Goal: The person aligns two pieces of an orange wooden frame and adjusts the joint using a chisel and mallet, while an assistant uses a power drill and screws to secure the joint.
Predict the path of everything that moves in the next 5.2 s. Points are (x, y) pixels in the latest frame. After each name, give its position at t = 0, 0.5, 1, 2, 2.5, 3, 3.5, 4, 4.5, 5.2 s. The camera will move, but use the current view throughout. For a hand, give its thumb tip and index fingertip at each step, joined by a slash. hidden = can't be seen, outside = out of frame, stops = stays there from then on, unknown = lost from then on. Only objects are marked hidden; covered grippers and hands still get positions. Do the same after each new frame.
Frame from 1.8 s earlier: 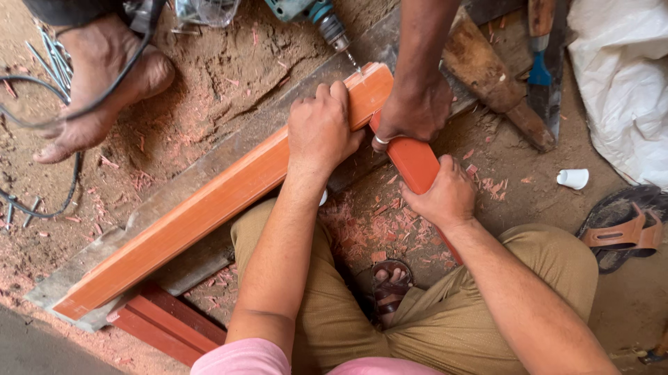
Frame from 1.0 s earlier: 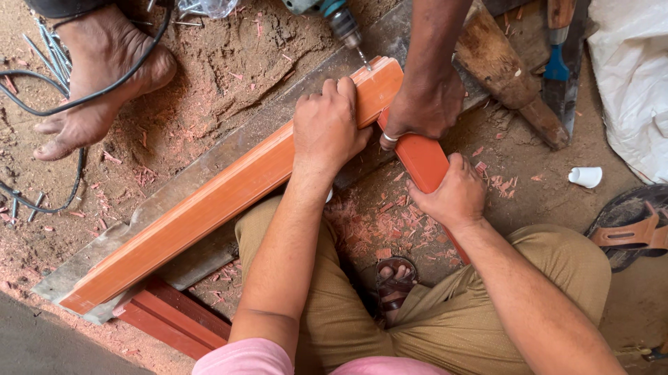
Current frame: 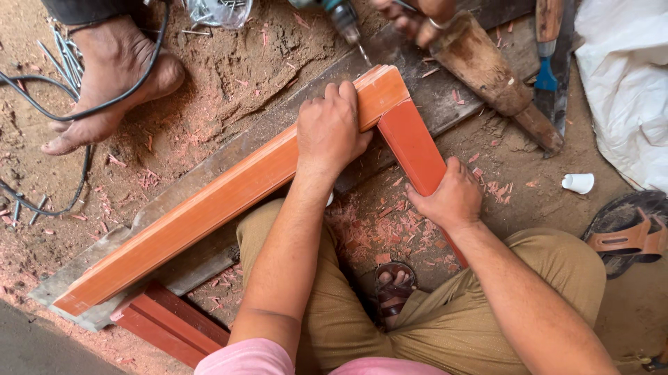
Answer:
long orange wooden frame rail: (231, 194) (225, 198) (229, 197) (222, 203) (219, 201) (220, 201) (215, 201) (214, 201) (232, 212) (222, 192)
left hand: (368, 135)/(344, 98) (390, 100)/(346, 93) (372, 132)/(347, 86) (401, 97)/(354, 80) (355, 147)/(313, 90) (351, 148)/(314, 103) (349, 147)/(316, 101) (349, 149)/(315, 97) (277, 209)/(211, 175) (192, 253)/(163, 232)
right hand: (411, 188)/(446, 168) (410, 187)/(443, 169) (411, 185)/(444, 164) (410, 181)/(445, 161) (410, 177)/(445, 157) (412, 177)/(449, 153) (412, 178)/(450, 154) (410, 177)/(449, 151) (405, 185)/(439, 158) (401, 186)/(434, 164)

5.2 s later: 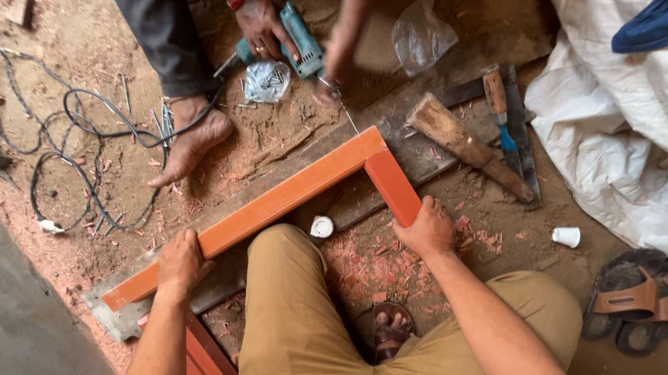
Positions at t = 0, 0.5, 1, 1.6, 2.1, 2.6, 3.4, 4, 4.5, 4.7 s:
long orange wooden frame rail: (246, 219) (246, 220) (248, 218) (255, 216) (262, 214) stops
red-orange wooden frame side piece: (410, 214) (410, 214) (408, 217) (410, 219) (411, 223) (410, 227) (410, 229) (412, 228) stops
right hand: (396, 225)/(425, 207) (396, 225)/(425, 207) (395, 225)/(423, 210) (396, 227)/(425, 214) (399, 232)/(427, 218) (397, 235)/(426, 221) (397, 235)/(425, 220) (400, 233)/(429, 220) stops

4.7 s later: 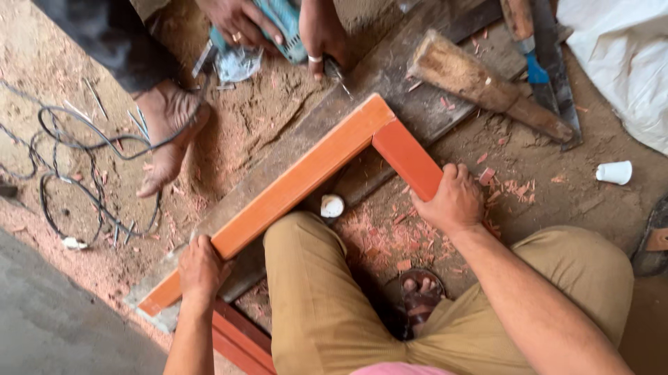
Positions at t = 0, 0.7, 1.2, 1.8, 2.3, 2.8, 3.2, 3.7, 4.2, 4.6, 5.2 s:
long orange wooden frame rail: (267, 204) (256, 212) (266, 216) (258, 208) (258, 204) (261, 199) (262, 194) (266, 193) (266, 193) (274, 193) (289, 197)
red-orange wooden frame side piece: (430, 185) (432, 162) (439, 161) (433, 160) (435, 156) (435, 152) (436, 151) (438, 154) (437, 153) (436, 156) (433, 151)
left hand: (231, 261)/(208, 242) (315, 179)/(288, 152) (418, 148)/(385, 112) (399, 147)/(357, 115) (349, 148)/(309, 136) (348, 145)/(310, 135) (348, 144)/(311, 135) (352, 146)/(313, 135) (351, 146)/(312, 136) (355, 146)/(315, 135) (357, 148)/(318, 145)
right hand: (414, 191)/(445, 172) (416, 174)/(448, 149) (423, 174)/(452, 149) (419, 173)/(450, 146) (419, 166)/(451, 142) (420, 164)/(452, 139) (420, 164)/(454, 139) (421, 165)/(456, 143) stops

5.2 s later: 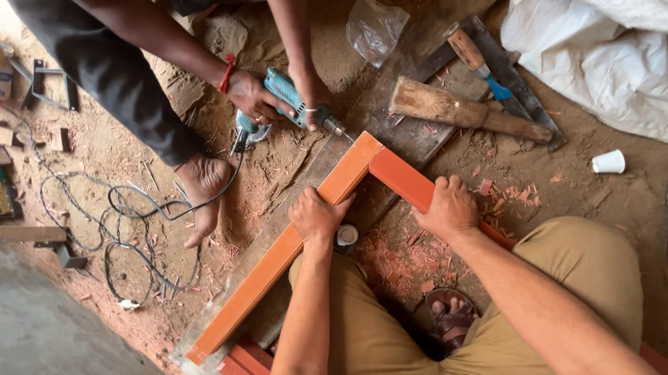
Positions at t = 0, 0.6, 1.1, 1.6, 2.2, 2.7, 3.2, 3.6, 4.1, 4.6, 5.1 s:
long orange wooden frame rail: (287, 246) (294, 237) (270, 284) (260, 306) (260, 306) (287, 279) (309, 261) (306, 260) (297, 275) stops
red-orange wooden frame side piece: (425, 196) (430, 201) (435, 197) (438, 220) stops
left hand: (353, 197)/(317, 196) (355, 199)/(320, 199) (346, 210)/(299, 190) (286, 374)/outside (265, 321)/(214, 343) (301, 267)/(271, 265) (258, 266)/(260, 275) (258, 270)/(264, 279) (304, 267)/(279, 262) outside/(353, 356) outside
right hand: (417, 211)/(444, 189) (420, 215)/(446, 194) (426, 208)/(454, 180) (428, 196)/(450, 152) (602, 261)/(631, 257) (556, 214)/(588, 198) (78, 300)/(89, 259) (280, 273)/(260, 253) (504, 234)/(502, 182) (516, 270)/(520, 210) (503, 285)/(503, 237)

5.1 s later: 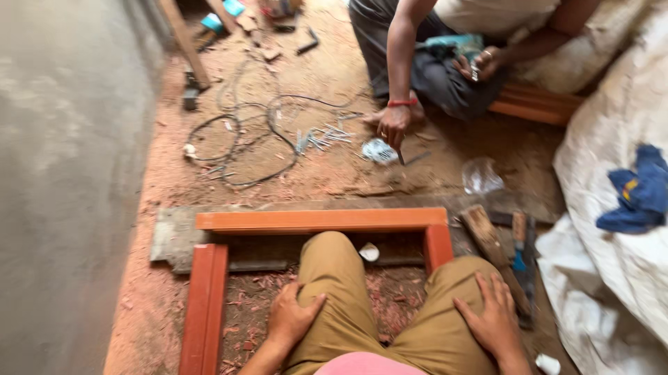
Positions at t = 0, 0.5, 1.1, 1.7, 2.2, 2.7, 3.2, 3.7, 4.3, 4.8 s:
black metal corner bracket: (405, 162) (405, 162) (447, 165) (454, 186) (441, 198) (440, 200) (443, 198) (443, 199) (442, 192) (442, 181)
left hand: (323, 296)/(302, 285) (402, 202)/(404, 189) (429, 157)/(430, 160) (441, 187)/(436, 192) (425, 196)/(420, 199) (416, 201)/(416, 201) (417, 199)/(420, 200) (417, 199)/(418, 200) (414, 196)/(416, 195) (417, 186)/(417, 182)
right hand: (459, 301)/(482, 274) (459, 206)/(468, 202) (480, 179)/(483, 184) (457, 200)/(460, 195) (440, 215)/(437, 214) (439, 219)/(436, 217) (442, 226)/(437, 220) (438, 228)/(436, 227) (449, 231)/(444, 229) (455, 223)/(449, 221)

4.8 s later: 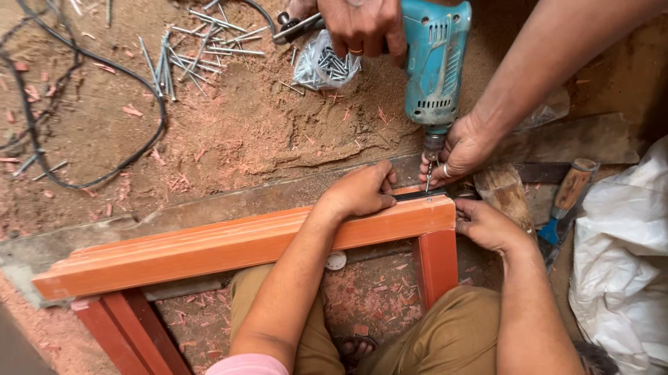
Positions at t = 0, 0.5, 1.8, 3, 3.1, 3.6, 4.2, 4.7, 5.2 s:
left hand: (392, 200)/(391, 181) (392, 203)/(393, 198) (393, 206)/(393, 203) (391, 204)/(391, 203) (391, 204)/(391, 202) (392, 203)/(392, 199) (390, 201)/(386, 202) (381, 192)/(380, 195) (356, 135)/(361, 145)

